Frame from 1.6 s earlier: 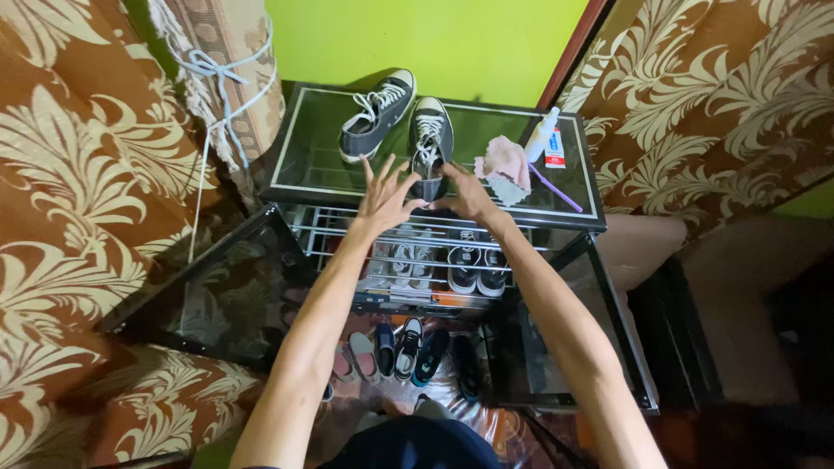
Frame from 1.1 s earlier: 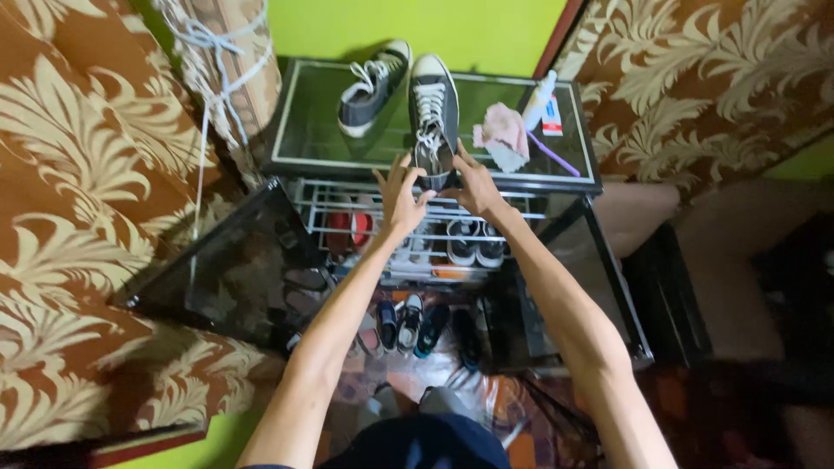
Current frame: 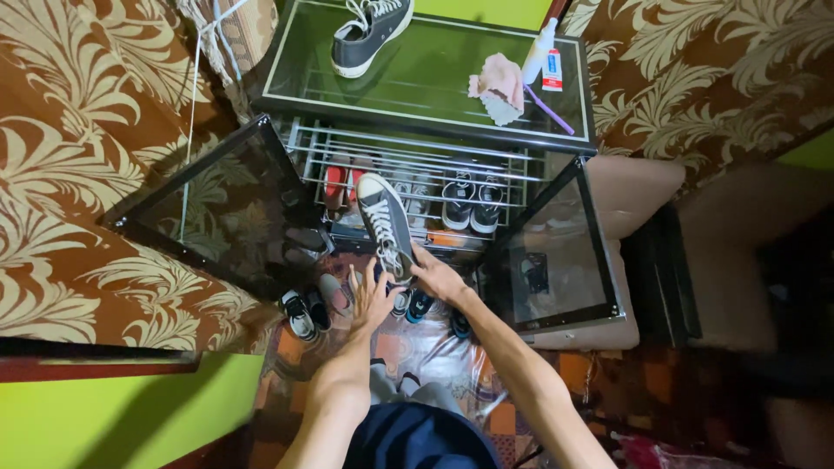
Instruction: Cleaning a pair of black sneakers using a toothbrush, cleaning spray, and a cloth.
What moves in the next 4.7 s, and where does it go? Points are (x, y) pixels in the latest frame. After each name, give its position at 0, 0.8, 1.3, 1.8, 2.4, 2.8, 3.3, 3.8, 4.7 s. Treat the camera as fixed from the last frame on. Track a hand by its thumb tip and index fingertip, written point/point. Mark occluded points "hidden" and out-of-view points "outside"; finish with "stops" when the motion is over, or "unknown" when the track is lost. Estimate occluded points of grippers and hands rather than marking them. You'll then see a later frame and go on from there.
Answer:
black sneaker with white toe cap: (386, 227) (402, 205) (415, 150) (411, 118) (410, 101) (406, 103) (412, 123) stops
left hand: (405, 288)/(389, 280) (409, 266)/(400, 252) (414, 222)/(408, 208) (413, 194)/(408, 179) (411, 183)/(409, 164) (410, 183)/(406, 165) (402, 195)/(410, 186) (376, 145)/(377, 140) (379, 80)/(374, 53)
right hand: (409, 285)/(412, 270) (412, 266)/(420, 247) (422, 221)/(431, 204) (427, 200)/(432, 168) (428, 184)/(430, 157) (421, 186)/(427, 159) (426, 197)/(429, 186) (437, 171)/(438, 170) (516, 92)/(515, 93)

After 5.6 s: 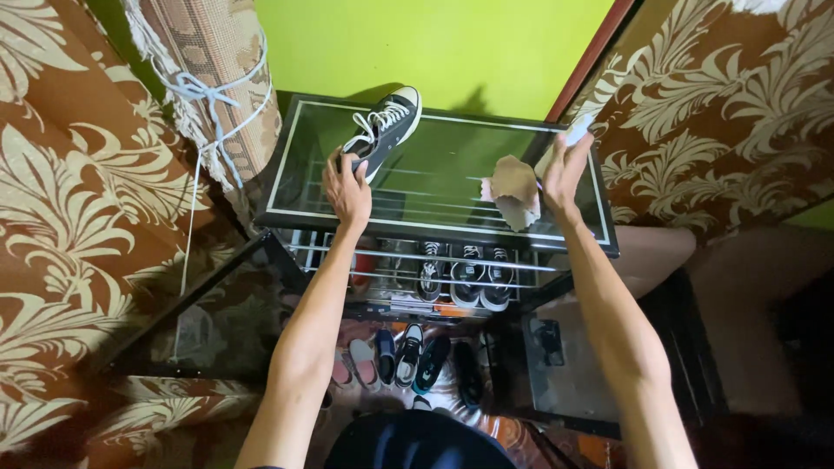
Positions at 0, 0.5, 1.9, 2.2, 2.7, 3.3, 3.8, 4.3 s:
black sneaker with white toe cap: (382, 133) (380, 125) (371, 120) (371, 121) (371, 120) (377, 133) (399, 146) (401, 143)
small white spray bottle: (564, 145) (479, 188) (425, 151) (421, 135) (484, 129) (458, 141) (455, 139) (525, 108)
left hand: (366, 161)/(358, 159) (358, 153)/(350, 156) (354, 156)/(348, 159) (355, 155)/(350, 160) (354, 154)/(348, 159) (371, 166)/(356, 169) (385, 181)/(370, 179) (381, 178)/(365, 176)
right hand: (565, 130)/(569, 131) (484, 137)/(472, 179) (427, 108)/(420, 150) (421, 95)/(414, 134) (501, 78)/(484, 119) (456, 95)/(448, 138) (449, 96)/(445, 135) (525, 88)/(533, 89)

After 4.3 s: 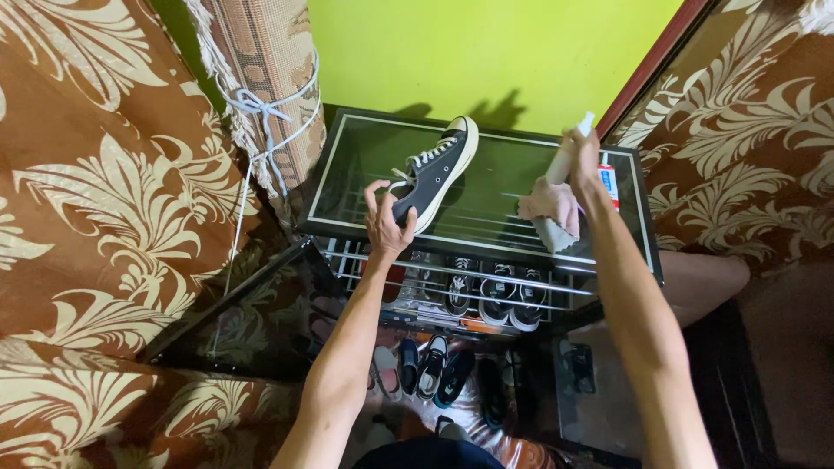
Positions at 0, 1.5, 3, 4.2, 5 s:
black sneaker with white toe cap: (437, 173) (438, 175) (449, 184) (427, 171) (419, 166)
small white spray bottle: (568, 150) (596, 174) stops
purple toothbrush: hidden (593, 221) (439, 231) (437, 220) (443, 196)
left hand: (416, 208)/(399, 205) (413, 203)/(398, 202) (408, 197)/(398, 203) (388, 191)/(386, 200) (384, 191)/(381, 202)
right hand: (567, 126)/(574, 127) (589, 222)/(597, 212) (455, 235)/(447, 234) (454, 224)/(446, 226) (463, 209)/(452, 209)

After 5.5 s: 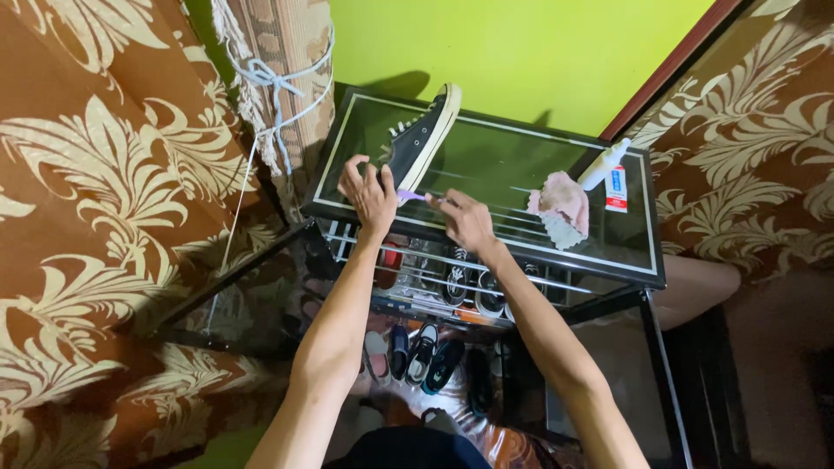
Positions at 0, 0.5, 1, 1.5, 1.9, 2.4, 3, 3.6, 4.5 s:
black sneaker with white toe cap: (422, 141) (415, 138) (408, 137) (401, 137) (402, 137) (403, 139) (405, 139) (400, 136) (459, 183)
purple toothbrush: (424, 198) (438, 159) (436, 156) (432, 144) (431, 132) (436, 152) (435, 157) (493, 181) (453, 209)
left hand: (387, 165)/(379, 177) (399, 168)/(378, 174) (395, 167)/(380, 166) (400, 171)/(380, 169) (401, 171)/(383, 170) (403, 173)/(386, 173) (407, 174)/(388, 171) (422, 171)/(382, 165) (418, 223)/(417, 184)
right hand: (444, 208)/(442, 214) (455, 187)/(445, 177) (451, 175)/(449, 176) (452, 161)/(446, 164) (445, 149)/(446, 154) (452, 164)/(449, 169) (449, 172)/(451, 178) (502, 196)/(498, 193) (472, 220)/(460, 216)

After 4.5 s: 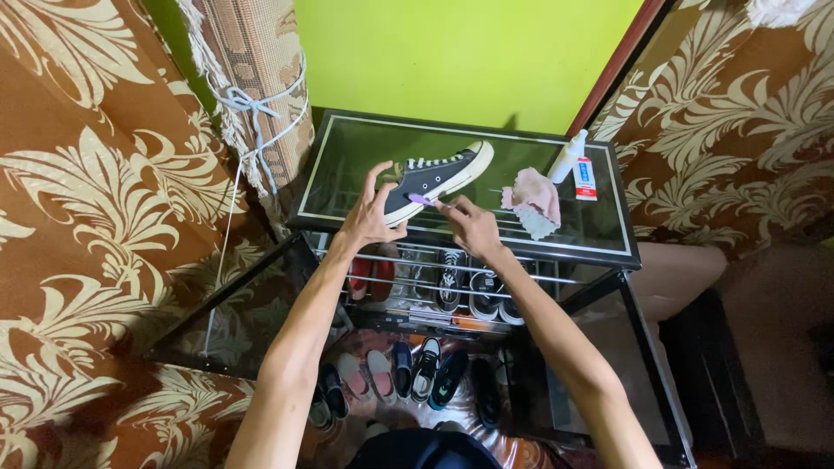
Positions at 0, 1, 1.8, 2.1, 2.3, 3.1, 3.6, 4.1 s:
black sneaker with white toe cap: (437, 180) (444, 168) (453, 175) (450, 168) (446, 165) stops
purple toothbrush: (433, 203) (437, 194) (497, 161) (462, 196) (456, 197) (446, 177) (448, 179) (456, 183)
left hand: (402, 221)/(398, 185) (415, 204)/(404, 169) (419, 211)/(414, 176) (420, 208)/(417, 176) (419, 207)/(416, 175) (417, 205)/(413, 171) stops
right hand: (452, 212)/(439, 210) (455, 211)/(442, 202) (510, 183)/(501, 175) (474, 213)/(464, 204) (469, 213)/(458, 204) (459, 197)/(449, 188) (459, 196)/(450, 189) (465, 209)/(460, 192)

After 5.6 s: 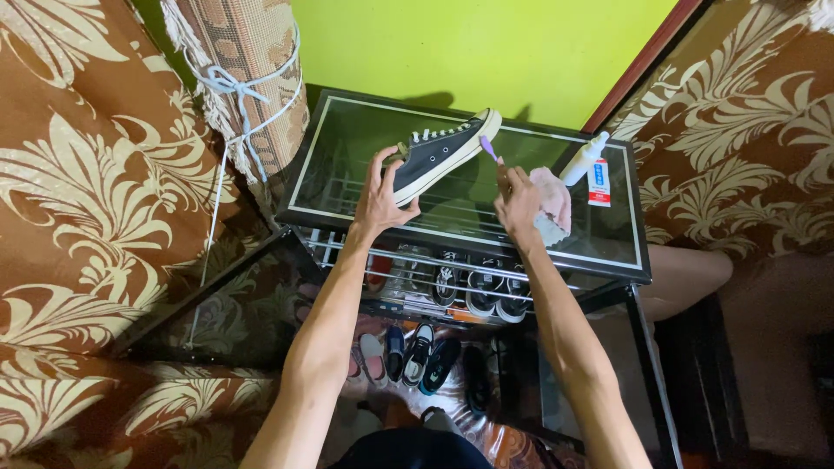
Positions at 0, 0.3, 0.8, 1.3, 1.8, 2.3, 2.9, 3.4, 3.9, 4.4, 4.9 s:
purple toothbrush: (496, 158) (478, 173) (492, 162) (507, 154) (510, 150) (500, 160) (517, 148) (499, 160) (514, 147) (491, 168) (514, 148)
right hand: (505, 184)/(502, 184) (492, 193)/(488, 194) (503, 184)/(497, 183) (512, 173)/(506, 169) (514, 172)/(510, 174) (505, 176)/(502, 177) (516, 164)/(511, 161) (505, 177)/(501, 182) (513, 164)/(511, 162) (498, 192)/(497, 188) (514, 162)/(509, 160)

